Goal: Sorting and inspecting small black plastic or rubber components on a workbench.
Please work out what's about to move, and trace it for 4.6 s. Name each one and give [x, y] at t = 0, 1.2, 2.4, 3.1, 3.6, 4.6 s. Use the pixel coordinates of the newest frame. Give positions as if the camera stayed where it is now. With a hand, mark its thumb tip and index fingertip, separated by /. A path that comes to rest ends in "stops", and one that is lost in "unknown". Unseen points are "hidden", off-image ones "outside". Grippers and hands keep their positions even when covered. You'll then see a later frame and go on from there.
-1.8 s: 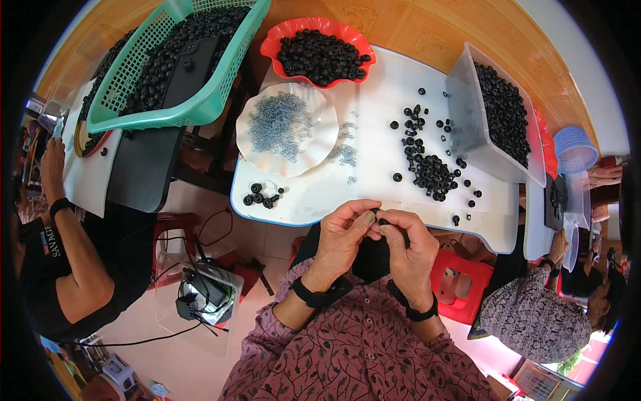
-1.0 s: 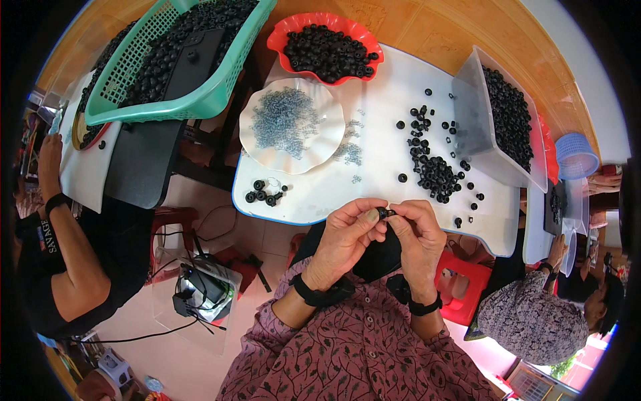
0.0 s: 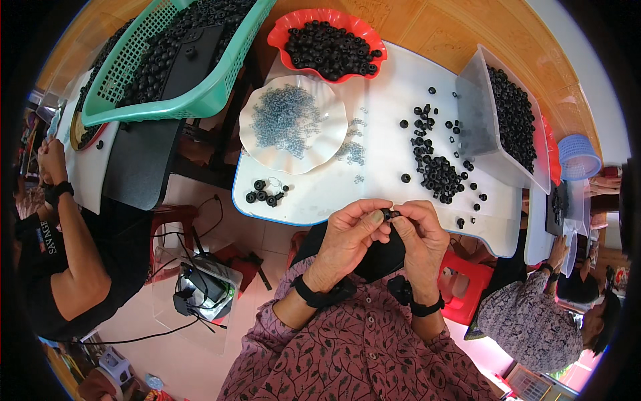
black plastic cap with insert: [388, 214] [389, 219] [389, 219] [384, 221] [380, 223] [375, 231]
right hand: [397, 219]/[399, 212] [396, 223]/[400, 216] [395, 222]/[399, 215] [386, 230]/[390, 219] [392, 231]/[393, 223] [395, 244]/[397, 226]

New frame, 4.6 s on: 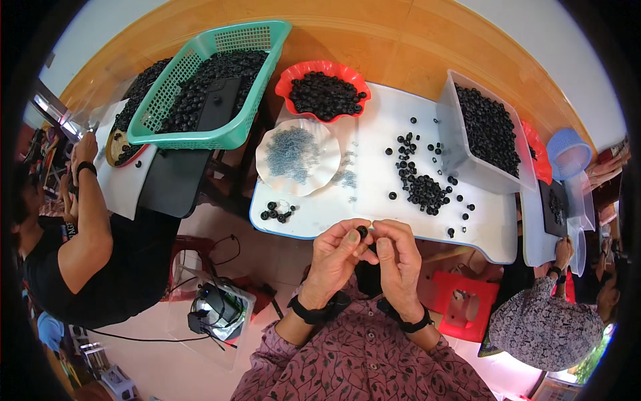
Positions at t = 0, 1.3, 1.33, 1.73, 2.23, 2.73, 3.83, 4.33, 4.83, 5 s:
black plastic cap with insert: [362, 232] [362, 257] [363, 257] hidden hidden hidden [396, 232] [396, 233] [390, 230] [391, 229]
left hand: [353, 232]/[368, 222] [352, 259]/[367, 245] [351, 258]/[367, 245] [354, 249]/[368, 238] [364, 245]/[372, 232] [366, 240]/[377, 228] [387, 232]/[394, 220] [385, 232]/[395, 223] [380, 231]/[385, 225] [383, 231]/[387, 222]
right hand: [380, 241]/[380, 226] [350, 264]/[362, 226] [352, 265]/[363, 226] [367, 259]/[365, 242] [371, 252]/[373, 242] [379, 244]/[382, 234] [401, 239]/[409, 226] [399, 239]/[409, 229] [392, 236]/[399, 224] [392, 234]/[399, 223]

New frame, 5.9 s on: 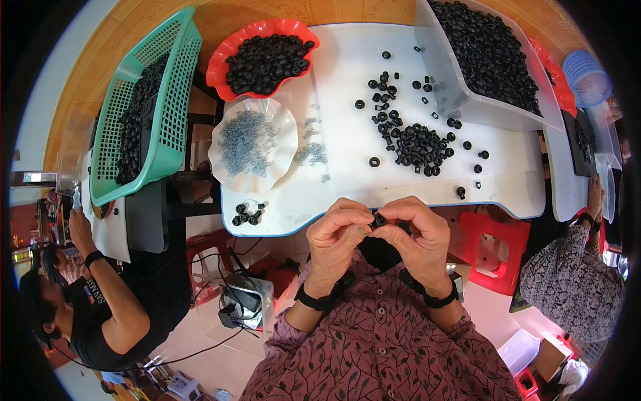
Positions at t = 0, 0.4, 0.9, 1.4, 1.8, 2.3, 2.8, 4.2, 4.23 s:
black plastic cap with insert: [379, 220] [378, 222] [376, 224] [371, 228] [370, 232] [369, 234] [362, 229] [351, 222] [350, 222]
left hand: [367, 226]/[368, 219] [368, 225]/[367, 218] [364, 226]/[366, 218] [351, 226]/[367, 211] [354, 230]/[376, 215] [359, 234]/[381, 225] [356, 235]/[371, 223] [338, 225]/[352, 204] [338, 224]/[352, 202]
right hand: [377, 230]/[385, 213] [377, 232]/[386, 216] [376, 233]/[385, 218] [372, 239]/[382, 220] [371, 239]/[377, 223] [374, 243]/[376, 212] [334, 249]/[359, 207] [356, 232]/[357, 223] [357, 230]/[359, 221]

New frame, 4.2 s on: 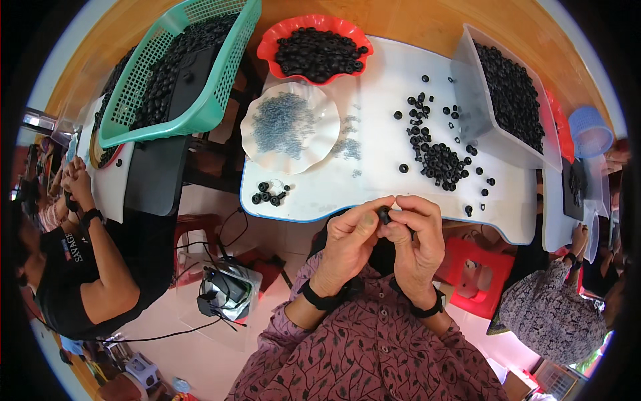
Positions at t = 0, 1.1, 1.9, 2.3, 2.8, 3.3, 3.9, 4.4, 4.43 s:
left hand: [373, 215]/[386, 198] [367, 209]/[378, 201] [366, 209]/[377, 201] [369, 216]/[377, 202] [372, 224]/[374, 203] [373, 223]/[378, 210] [378, 229]/[382, 209] stops
right hand: [388, 224]/[393, 215] [393, 217]/[392, 213] [392, 216]/[388, 217] [388, 220]/[390, 214] [389, 224]/[393, 215] [397, 219]/[389, 227] stops

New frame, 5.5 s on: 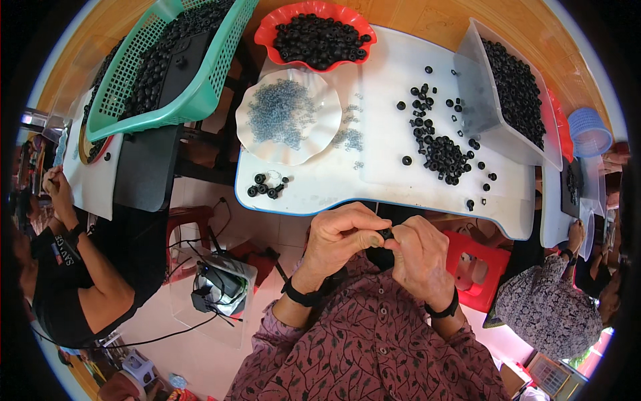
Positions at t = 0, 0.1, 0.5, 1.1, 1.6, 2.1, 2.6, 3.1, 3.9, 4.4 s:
black plastic cap with insert: [387, 235] [387, 235] [382, 223] [381, 224] [387, 226] [387, 225] [387, 216] [378, 213] hidden hidden
left hand: [381, 238]/[386, 223] [381, 238]/[386, 223] [374, 225]/[381, 209] [370, 219]/[371, 183] [378, 228]/[382, 189] [384, 245]/[392, 204] [384, 234]/[389, 192] [372, 214]/[374, 189] [357, 199]/[361, 186] [356, 199]/[362, 190]
right hand: [387, 240]/[397, 235] [387, 239]/[397, 234] [385, 237]/[393, 226] [377, 238]/[380, 208] [381, 241]/[384, 213] [383, 234]/[390, 214] [386, 226]/[391, 203] [378, 221]/[379, 200] [389, 47]/[385, 36] [427, 161]/[424, 153]

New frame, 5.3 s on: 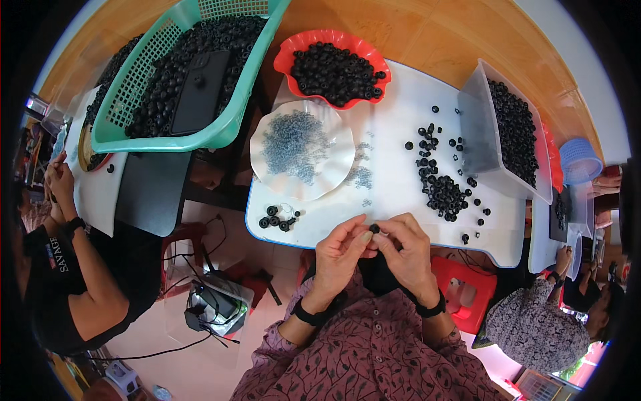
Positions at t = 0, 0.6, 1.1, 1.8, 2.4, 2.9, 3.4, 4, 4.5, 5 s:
small black plastic cap: [375, 229] [344, 225] [345, 225] [344, 231] [341, 230] [367, 235] [384, 241] [400, 261] [398, 250] [396, 247]
tiny metal spring: hidden hidden hidden hidden [360, 207] [377, 241] [391, 245] hidden hidden hidden
left hand: [364, 233]/[368, 220] [340, 229]/[347, 213] [343, 230]/[347, 216] [341, 233]/[345, 221] [330, 232]/[340, 217] [356, 237]/[365, 222] [375, 244]/[381, 230] [392, 259]/[400, 250] [387, 246]/[398, 239] [390, 247]/[395, 236]
right hand: [380, 234]/[382, 223] [374, 209]/[373, 200] [402, 200]/[402, 193] [374, 204]/[368, 195] [365, 211]/[363, 206] [383, 246]/[388, 239] [397, 249]/[399, 243] [406, 266]/[415, 260] [408, 254]/[409, 248] [404, 245]/[408, 244]

